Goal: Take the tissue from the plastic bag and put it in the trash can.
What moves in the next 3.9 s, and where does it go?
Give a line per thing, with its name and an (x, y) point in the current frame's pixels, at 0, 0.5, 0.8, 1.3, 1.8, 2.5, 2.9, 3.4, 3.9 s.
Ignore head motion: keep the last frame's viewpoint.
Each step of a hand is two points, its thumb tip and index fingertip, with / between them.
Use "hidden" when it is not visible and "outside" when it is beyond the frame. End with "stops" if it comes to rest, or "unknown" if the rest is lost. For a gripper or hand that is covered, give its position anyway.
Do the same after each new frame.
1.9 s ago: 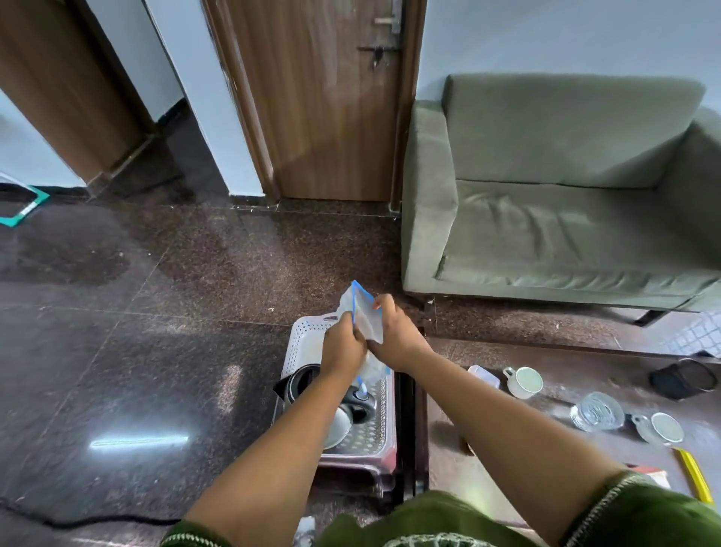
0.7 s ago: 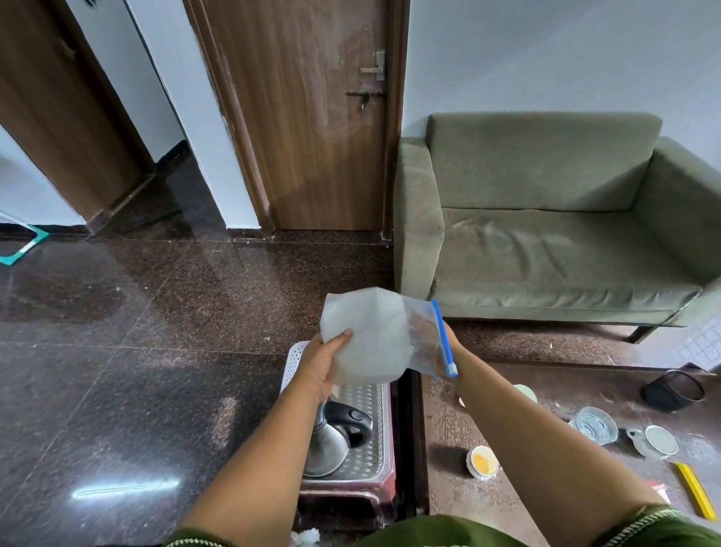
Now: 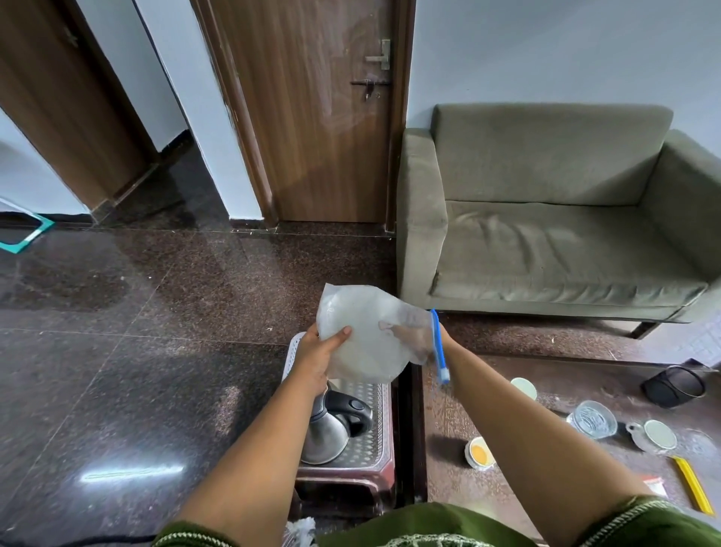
clear zip bag with blue seal: (379, 335) (376, 338) (371, 337) (369, 336) (359, 336) (416, 313) (376, 318) (332, 348) (337, 370)
white tissue: (366, 335) (362, 337) (363, 337) (385, 339) (454, 344) (416, 352) (410, 305) (377, 328) (383, 332)
left hand: (352, 330)/(342, 320) (349, 335)/(338, 324) (339, 327)/(336, 325) (329, 324)/(331, 325) (325, 319)/(329, 319) (359, 322)/(378, 322) (316, 321)/(341, 314) (310, 351)/(307, 337) (313, 383)/(306, 345)
right hand: (377, 328)/(383, 323) (384, 340)/(383, 339) (394, 349)/(395, 340) (413, 330)/(404, 330) (489, 344)/(481, 310) (451, 294)/(423, 325) (407, 285)/(399, 310) (363, 343)/(369, 352) (372, 333)/(378, 340)

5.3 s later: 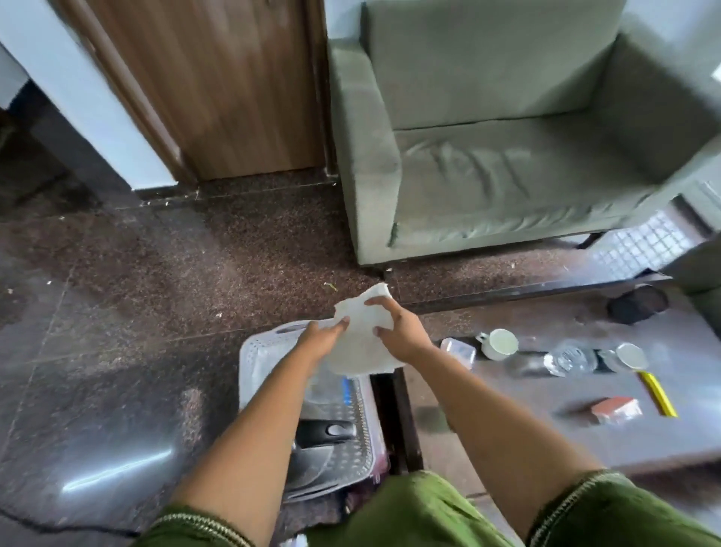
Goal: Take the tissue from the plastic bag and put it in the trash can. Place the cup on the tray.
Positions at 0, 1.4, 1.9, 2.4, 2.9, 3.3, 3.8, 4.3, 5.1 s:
white tissue: (363, 333) (717, 313) (668, 286) (640, 288) (662, 288) (643, 300) (647, 293) (656, 289) (656, 293)
left hand: (351, 310)/(330, 328) (711, 300)/(718, 302) (663, 278)/(656, 273) (640, 289)/(638, 275) (664, 292)/(651, 273) (644, 292)/(641, 292) (657, 300)/(640, 273) (657, 293)/(640, 263) (557, 392)/(526, 361)
right hand: (380, 330)/(365, 307) outside (696, 294)/(688, 291) (658, 301)/(663, 280) (668, 285)/(695, 271) (666, 303)/(660, 293) (668, 294)/(668, 275) (670, 298)/(684, 271) (612, 374)/(604, 343)

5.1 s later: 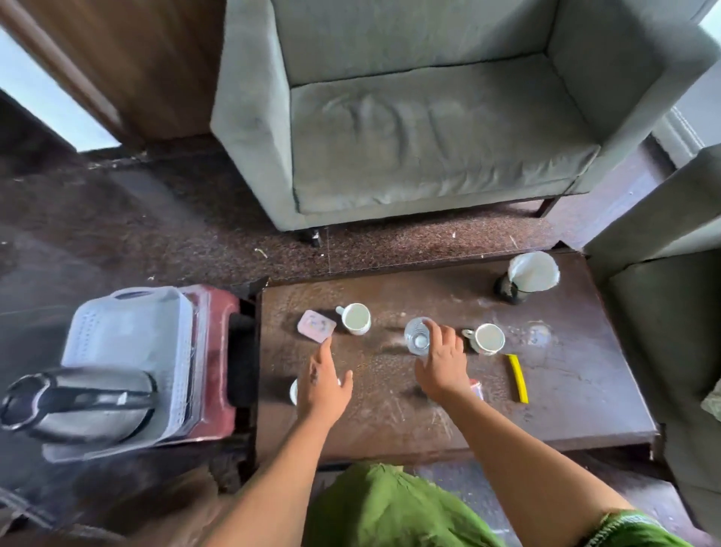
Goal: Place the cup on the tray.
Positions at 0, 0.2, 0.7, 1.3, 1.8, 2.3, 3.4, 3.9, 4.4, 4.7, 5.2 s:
white cup of orange tea: (296, 391) (296, 391) (300, 388) (293, 374) (227, 354) (114, 333) outside (52, 316) (91, 316) (93, 321) (91, 324)
pale green-white cup: (356, 318) (356, 318) (356, 318) (349, 329) (289, 340) (194, 314) (106, 299) (113, 316) (127, 321) stops
left hand: (351, 374)/(329, 340) (316, 407)/(285, 382) (309, 407)/(300, 365) (305, 390)/(294, 360) (253, 368)/(233, 350) (151, 336)/(128, 322) (16, 306)/(9, 301) (74, 324)/(63, 317) (104, 319)/(94, 309) (100, 335)/(95, 312) (97, 336)/(89, 315)
right hand: (421, 360)/(427, 325) (392, 386)/(399, 352) (346, 341)/(350, 297) (351, 340)/(349, 311) (276, 358)/(292, 323) (181, 333)/(191, 296) (80, 316)/(106, 285) (91, 331)/(115, 299) (109, 332)/(129, 303) (108, 335)/(126, 304) (102, 329)/(136, 301)

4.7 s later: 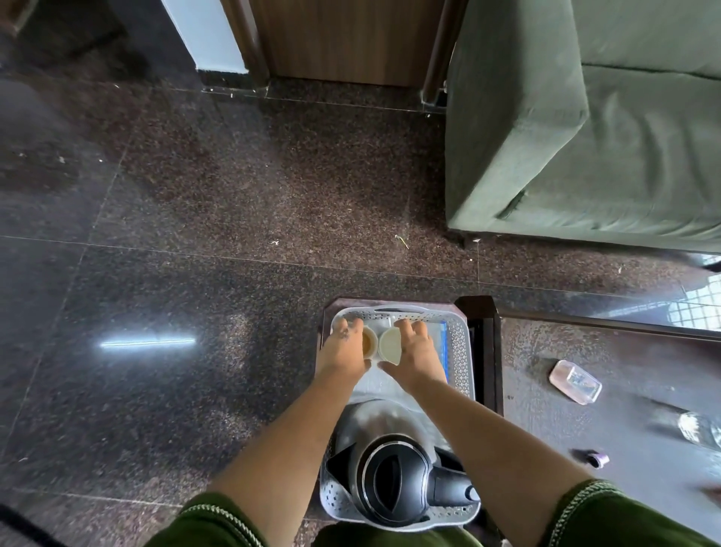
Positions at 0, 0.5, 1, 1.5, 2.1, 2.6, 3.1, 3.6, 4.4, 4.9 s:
left hand: (369, 360)/(356, 326) (368, 362)/(352, 330) (363, 358)/(353, 332) (367, 355)/(352, 329) (410, 357)/(377, 305) (667, 434)/(627, 379) outside outside/(701, 439) outside (671, 542)/(675, 536)
right hand: (382, 363)/(398, 325) (378, 355)/(412, 325) (398, 362)/(407, 327) (376, 358)/(418, 335) (437, 350)/(463, 331) (697, 471)/(706, 456) outside outside outside outside/(704, 495)

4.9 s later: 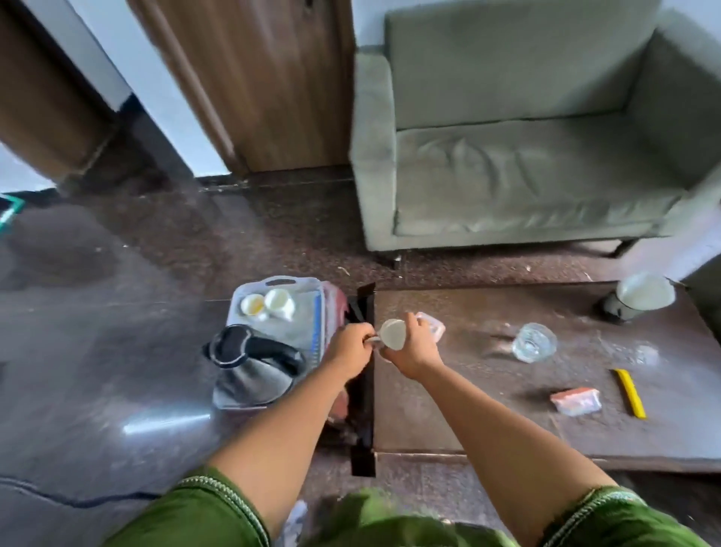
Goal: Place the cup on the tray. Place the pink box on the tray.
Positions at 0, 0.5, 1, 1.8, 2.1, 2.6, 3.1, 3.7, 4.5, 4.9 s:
white cup with handle: (392, 334) (289, 304) (298, 298) (302, 302) stops
box with salmon-pink lid: (576, 401) (576, 401) (576, 401) (576, 401) (576, 401) (576, 401) (576, 401) (576, 401) (577, 401) (561, 403)
left hand: (368, 345)/(375, 345) (263, 300)/(271, 301) (275, 287)/(288, 279) (270, 302)/(275, 296) (268, 300)/(272, 294) (272, 306)/(277, 298) (271, 306)/(274, 298) (336, 286)/(338, 279) (529, 396)/(524, 385) (525, 385)/(521, 377)
right hand: (377, 350)/(400, 324) (273, 323)/(293, 295) (279, 303)/(304, 289) (286, 305)/(311, 291) (303, 303)/(303, 282) (307, 299)/(286, 289) (303, 296)/(287, 283) (380, 316)/(392, 295) (564, 398)/(600, 404) (566, 400)/(589, 407)

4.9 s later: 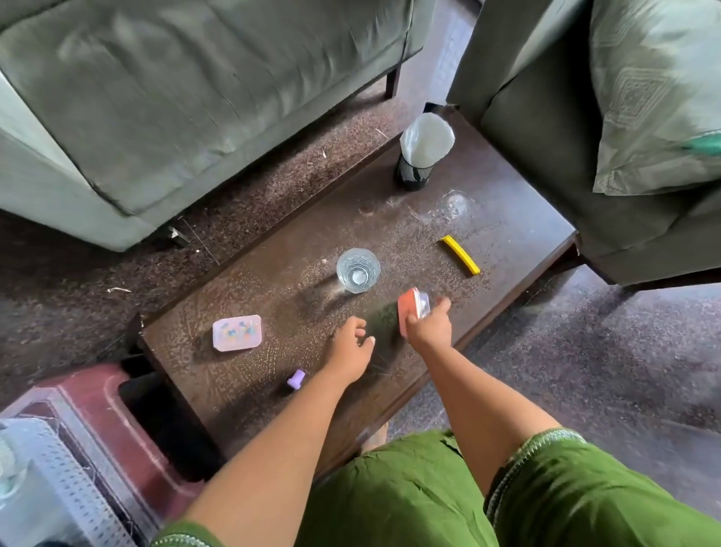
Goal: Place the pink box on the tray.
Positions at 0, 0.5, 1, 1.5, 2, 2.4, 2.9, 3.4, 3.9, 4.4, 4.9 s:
box with salmon-pink lid: (412, 310) (269, 356) outside outside (23, 528) outside outside stops
small pale pink box: (238, 333) (238, 333) (238, 333) (238, 333) (238, 333) (238, 333) (238, 333) (249, 328) (178, 347) outside outside
left hand: (369, 339)/(362, 328) (236, 371)/(227, 384) outside outside unknown
right hand: (414, 317)/(436, 304) (261, 348)/(267, 348) outside outside outside outside (168, 392)/(173, 400) (260, 320)/(269, 317) (190, 327)/(194, 338) outside outside

